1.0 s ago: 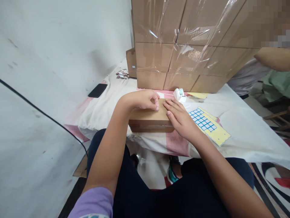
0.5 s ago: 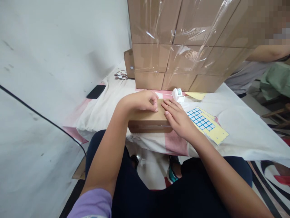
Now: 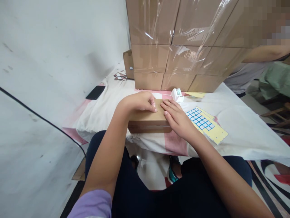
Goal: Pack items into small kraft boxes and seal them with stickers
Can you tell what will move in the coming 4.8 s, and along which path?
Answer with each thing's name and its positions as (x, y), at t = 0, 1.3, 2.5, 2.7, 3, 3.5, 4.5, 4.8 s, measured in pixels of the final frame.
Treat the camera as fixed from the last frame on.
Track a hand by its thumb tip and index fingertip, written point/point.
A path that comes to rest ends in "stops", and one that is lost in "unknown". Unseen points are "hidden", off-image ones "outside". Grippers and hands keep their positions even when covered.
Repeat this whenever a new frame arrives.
small kraft box: (150, 118) (150, 118) (149, 121) (150, 119) (154, 119) (155, 116) (151, 110) (151, 110)
yellow sheet of blue-bordered stickers: (205, 125) (205, 125) (199, 123) (203, 126) (205, 112) (206, 109) (197, 137) (200, 135)
left hand: (156, 112)/(152, 111) (156, 111)/(154, 108) (157, 116)/(157, 105) (158, 111)/(152, 103) (159, 108)/(152, 110) (153, 116)/(162, 98) (202, 116)/(203, 111) (199, 109)/(199, 111)
right hand: (165, 112)/(159, 104) (165, 113)/(159, 105) (209, 130)/(215, 124) (211, 129)/(215, 126) (212, 113)/(212, 113) (218, 102)/(210, 104) (202, 117)/(205, 125) (205, 117)/(208, 125)

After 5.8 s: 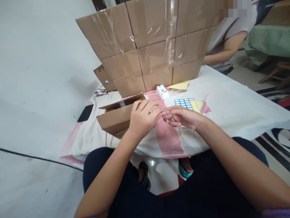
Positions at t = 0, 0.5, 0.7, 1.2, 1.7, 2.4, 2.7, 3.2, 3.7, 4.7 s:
small kraft box: (118, 116) (132, 116) (129, 117) (129, 117) (129, 118) (131, 116) (136, 116) stops
small blue-bordered sticker: (166, 113) (161, 110) (153, 104) (149, 93) (149, 97) (152, 111) (151, 117) (149, 115) (149, 116) hidden
left hand: (162, 113)/(160, 113) (127, 100)/(126, 99) (120, 103)/(121, 103) (123, 104)/(124, 106) (128, 108)/(129, 110) (131, 126)/(128, 109) (130, 127)/(129, 109) (130, 126)/(129, 109) (130, 126)/(128, 109) (132, 128)/(134, 110)
right hand: (165, 113)/(165, 118) (160, 108)/(162, 110) (152, 103)/(153, 106) (143, 91)/(143, 92) (145, 97)/(147, 98) (151, 110)/(155, 112) (150, 117)/(153, 118) (147, 114)/(152, 116) (152, 121)/(148, 120) (144, 133)/(144, 113)

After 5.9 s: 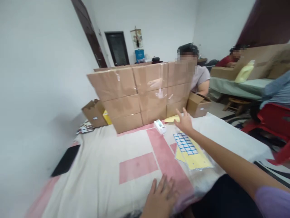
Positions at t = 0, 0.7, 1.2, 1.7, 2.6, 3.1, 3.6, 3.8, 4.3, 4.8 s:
small kraft box: (95, 114) (95, 114) (96, 112) (96, 112) (73, 119) (93, 150) (106, 151) (124, 165) (153, 178) (165, 176)
white and brown snack packet: (85, 128) (85, 128) (86, 126) (85, 126) (59, 127) (70, 144) (70, 156) (53, 162) (144, 170) (161, 176)
left hand: (172, 203)/(178, 192) (90, 134)/(86, 129) (84, 128)/(86, 123) (81, 123)/(80, 124) (58, 129)/(61, 126) (62, 163)/(65, 152) (45, 181)/(58, 171) (17, 195)/(31, 177) (129, 167)/(131, 164) (152, 179)/(153, 172)
right hand: (175, 119)/(177, 109) (100, 126)/(102, 118) (101, 125)/(105, 117) (102, 125)/(106, 118) (81, 127)/(86, 127) (110, 159)/(113, 161) (119, 149)/(120, 149) (145, 159)/(142, 164) (175, 158)/(174, 165) (186, 155)/(182, 154)

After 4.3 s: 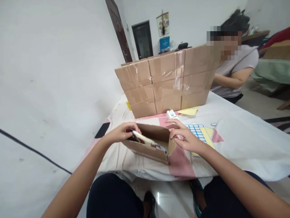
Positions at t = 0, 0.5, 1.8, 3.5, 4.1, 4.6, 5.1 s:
small kraft box: (152, 144) (160, 144) (160, 148) (161, 141) stops
white and brown snack packet: (149, 142) (162, 148) hidden hidden hidden hidden hidden
left hand: (137, 135)/(139, 134) (151, 145)/(154, 143) (154, 147)/(155, 136) (158, 149)/(155, 134) stops
right hand: (175, 138)/(172, 142) (185, 136)/(179, 133) (175, 140)/(171, 142) (174, 114)/(176, 115) (170, 110)/(169, 113) (173, 110)/(176, 113) (173, 111)/(175, 116)

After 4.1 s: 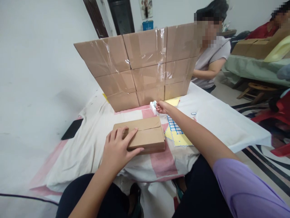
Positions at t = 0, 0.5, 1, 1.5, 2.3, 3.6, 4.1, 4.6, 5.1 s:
small kraft box: (140, 136) (140, 136) (140, 136) (140, 136) (140, 136) (140, 140) (140, 140) (138, 144) (139, 148)
piece of clear tape: hidden hidden hidden hidden hidden hidden (161, 113) (150, 119) (142, 130)
left hand: (139, 146)/(135, 129) (139, 146)/(135, 130) (138, 147)/(135, 130) (137, 147)/(135, 130) (137, 146)/(135, 130) (138, 144)/(136, 130) (137, 144)/(136, 130) (135, 132)/(133, 120) (135, 136)/(138, 137)
right hand: (153, 101)/(152, 104) (156, 101)/(158, 104) (156, 102)/(157, 107) unknown

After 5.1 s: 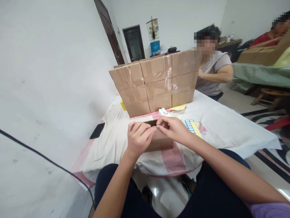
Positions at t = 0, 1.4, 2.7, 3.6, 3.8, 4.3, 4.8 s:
small kraft box: (155, 136) (151, 135) (150, 136) (152, 135) (151, 135) (151, 134) (151, 132)
piece of clear tape: (156, 126) (148, 124) (147, 125) (151, 128) stops
left hand: (153, 129)/(154, 129) (146, 127)/(144, 131) (147, 127)/(148, 123) (148, 140)/(149, 131) (146, 141)/(149, 131) (148, 141)/(148, 128) (145, 138)/(146, 129)
right hand: (158, 126)/(158, 126) (154, 140)/(151, 126) (154, 142)/(150, 125) (163, 142)/(156, 122) (165, 145)/(159, 125) (164, 147)/(159, 127) (164, 143)/(161, 125)

